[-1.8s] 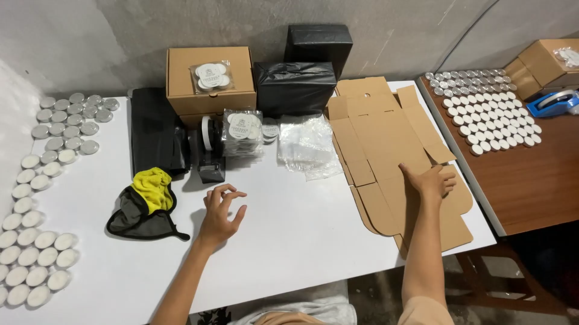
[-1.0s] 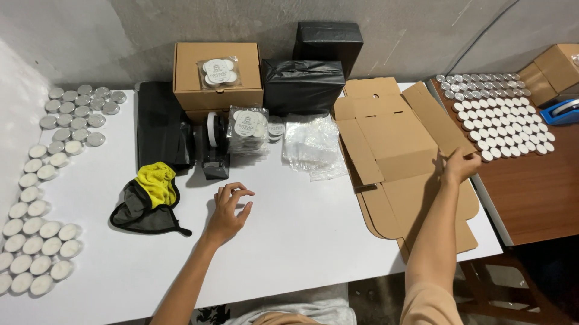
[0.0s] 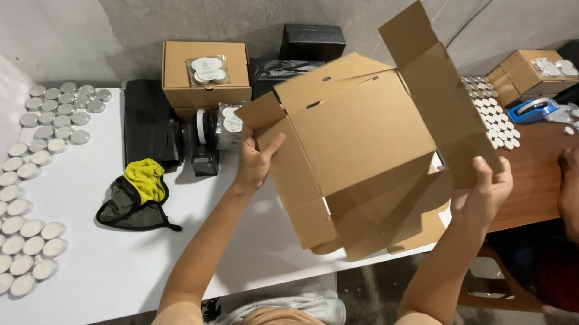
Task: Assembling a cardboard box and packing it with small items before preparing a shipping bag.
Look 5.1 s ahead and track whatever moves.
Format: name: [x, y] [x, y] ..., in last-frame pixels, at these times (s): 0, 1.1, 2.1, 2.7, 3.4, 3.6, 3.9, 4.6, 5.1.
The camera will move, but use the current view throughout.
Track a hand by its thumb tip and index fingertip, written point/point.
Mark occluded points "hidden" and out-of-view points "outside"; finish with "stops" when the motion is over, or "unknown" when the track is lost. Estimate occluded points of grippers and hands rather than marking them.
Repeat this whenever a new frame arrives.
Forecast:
brown cardboard mailer box: [362, 144] [277, 165] [274, 137] [258, 99] [303, 102] [300, 122] [286, 152] [277, 162] [282, 177]
left hand: [283, 135]/[267, 111] [180, 112]/[182, 80] [187, 132]/[176, 106] [192, 136]/[163, 115] [124, 209]/[145, 147] [94, 210]/[143, 166] [126, 211]/[183, 187] [229, 265]/[209, 202] [229, 234]/[233, 231]
right hand: [478, 158]/[482, 157] [341, 149]/[339, 135] [371, 158]/[383, 147] [310, 197]/[277, 193] [361, 168]/[358, 163] [379, 144]/[387, 136] [355, 128]/[360, 121] [325, 131]/[328, 117] [321, 141]/[319, 132]

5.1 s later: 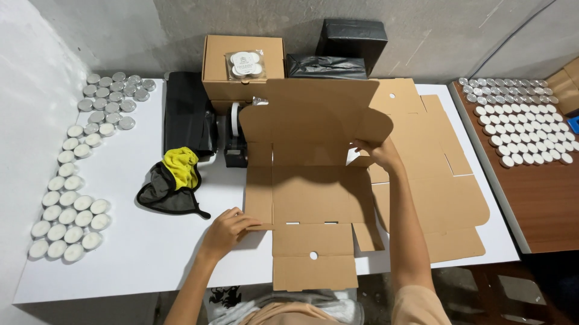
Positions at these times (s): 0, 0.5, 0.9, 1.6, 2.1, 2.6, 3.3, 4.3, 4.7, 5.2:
left hand: [254, 228]/[258, 225] [273, 232]/[272, 209] [277, 228]/[274, 204] [270, 217]/[260, 210] [275, 221]/[286, 217] [267, 219]/[267, 217] [267, 282]/[290, 222] [265, 254]/[275, 244] [269, 287]/[295, 247] [277, 248]/[279, 224]
right hand: [353, 142]/[352, 133] [356, 157]/[360, 150] [353, 166]/[359, 154] [354, 225]/[362, 161] [360, 217]/[353, 168] [336, 233]/[343, 175] [332, 215]/[344, 198] [337, 215]/[333, 210] [329, 238]/[332, 211] [371, 245]/[341, 211]

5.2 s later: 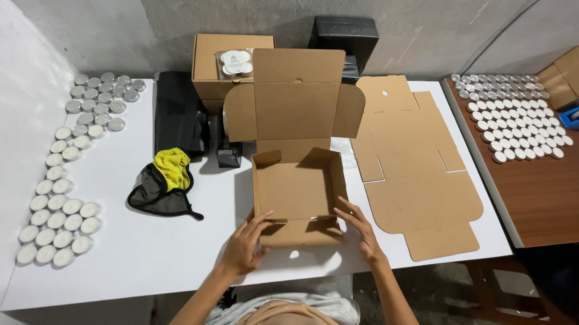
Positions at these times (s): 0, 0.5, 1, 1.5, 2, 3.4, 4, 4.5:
brown cardboard mailer box: [296, 175] [297, 174] [296, 173] [298, 171] [298, 172] [300, 172] [339, 165] [337, 163]
left hand: [270, 249]/[273, 225] [280, 240]/[267, 222] [271, 218]/[269, 203] [270, 218]/[274, 215] [269, 215]/[271, 215] [264, 152]/[255, 152] [274, 152]/[268, 137] [253, 129]/[255, 115]
right hand: [364, 245]/[334, 211] [334, 219]/[341, 201] [333, 214]/[339, 194] [325, 216]/[324, 206] [322, 218]/[327, 218] [341, 159]/[336, 156] [378, 154]/[373, 157] [373, 148]/[370, 151]

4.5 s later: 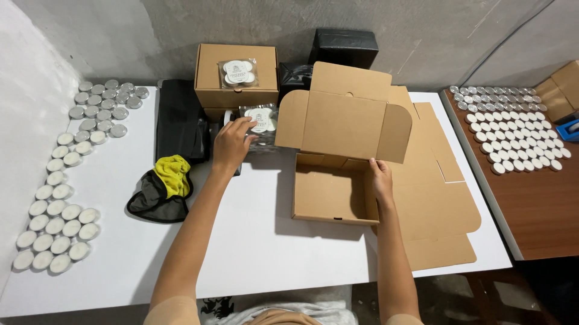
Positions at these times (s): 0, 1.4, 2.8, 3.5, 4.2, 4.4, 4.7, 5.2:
clear packet of white tealights: [260, 119] [311, 188] [347, 186] stops
clear packet of white tealights: hidden [262, 123] [260, 124] [268, 147] [312, 183] stops
left hand: [253, 137]/[256, 124] [295, 166]/[286, 152] [252, 147]/[261, 125] [265, 162]/[260, 150] [311, 207]/[307, 194] [312, 207]/[306, 193] [260, 152]/[264, 129] [255, 139]/[254, 132]
right hand: [372, 158]/[370, 160] [372, 166]/[377, 159] [350, 196]/[364, 174] [359, 193]/[367, 177] stops

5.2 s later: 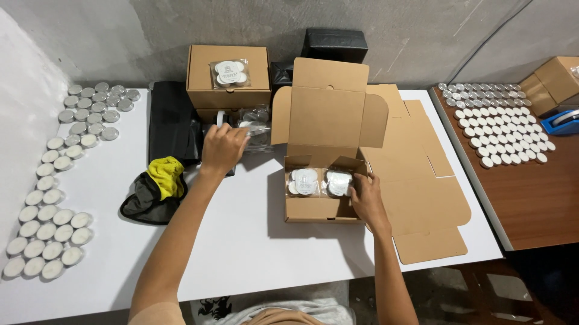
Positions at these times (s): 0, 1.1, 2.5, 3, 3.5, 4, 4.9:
clear packet of white tealights: [254, 132] [341, 179] hidden [342, 175] stops
clear packet of white tealights: hidden [253, 133] [319, 176] [303, 178] stops
clear packet of white tealights: hidden hidden [254, 137] [255, 140] [261, 150] [318, 181] [339, 177]
left hand: [247, 138]/[246, 131] [260, 152]/[258, 136] [300, 197]/[300, 177] [248, 162]/[252, 137] [255, 148]/[255, 148] [306, 183]/[307, 167] [247, 155]/[248, 139]
right hand: [352, 190]/[356, 175] [349, 194]/[346, 189] [327, 179]/[337, 164] [311, 201]/[310, 181] [332, 184]/[333, 172] [315, 193]/[315, 168] [343, 194]/[345, 184]

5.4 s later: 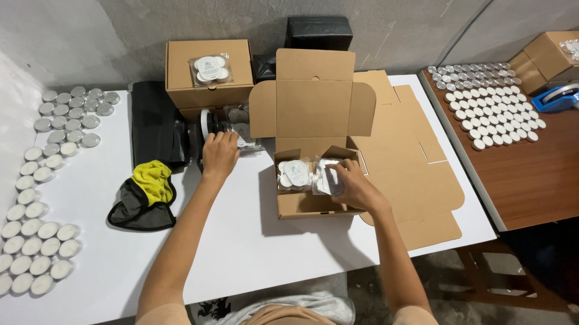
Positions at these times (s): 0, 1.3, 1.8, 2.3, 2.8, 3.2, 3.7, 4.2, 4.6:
clear packet of white tealights: [327, 180] [331, 200] [337, 199] stops
clear packet of white tealights: [243, 138] [249, 147] [296, 183] [297, 200] [296, 203] [294, 203] [294, 207] stops
left hand: [236, 151]/[235, 138] [237, 151]/[236, 143] [285, 198]/[287, 191] [240, 154]/[240, 133] [239, 153]/[239, 133] [240, 153]/[239, 135] [277, 181]/[266, 177] [271, 179]/[263, 180] [235, 147]/[234, 138]
right hand: [334, 203]/[329, 168] [333, 194]/[330, 186] [309, 182]/[307, 168] [303, 205]/[304, 189] [303, 205]/[297, 197] [299, 204]/[294, 192] [300, 204]/[292, 198] [301, 215]/[296, 204] [294, 213]/[286, 205]

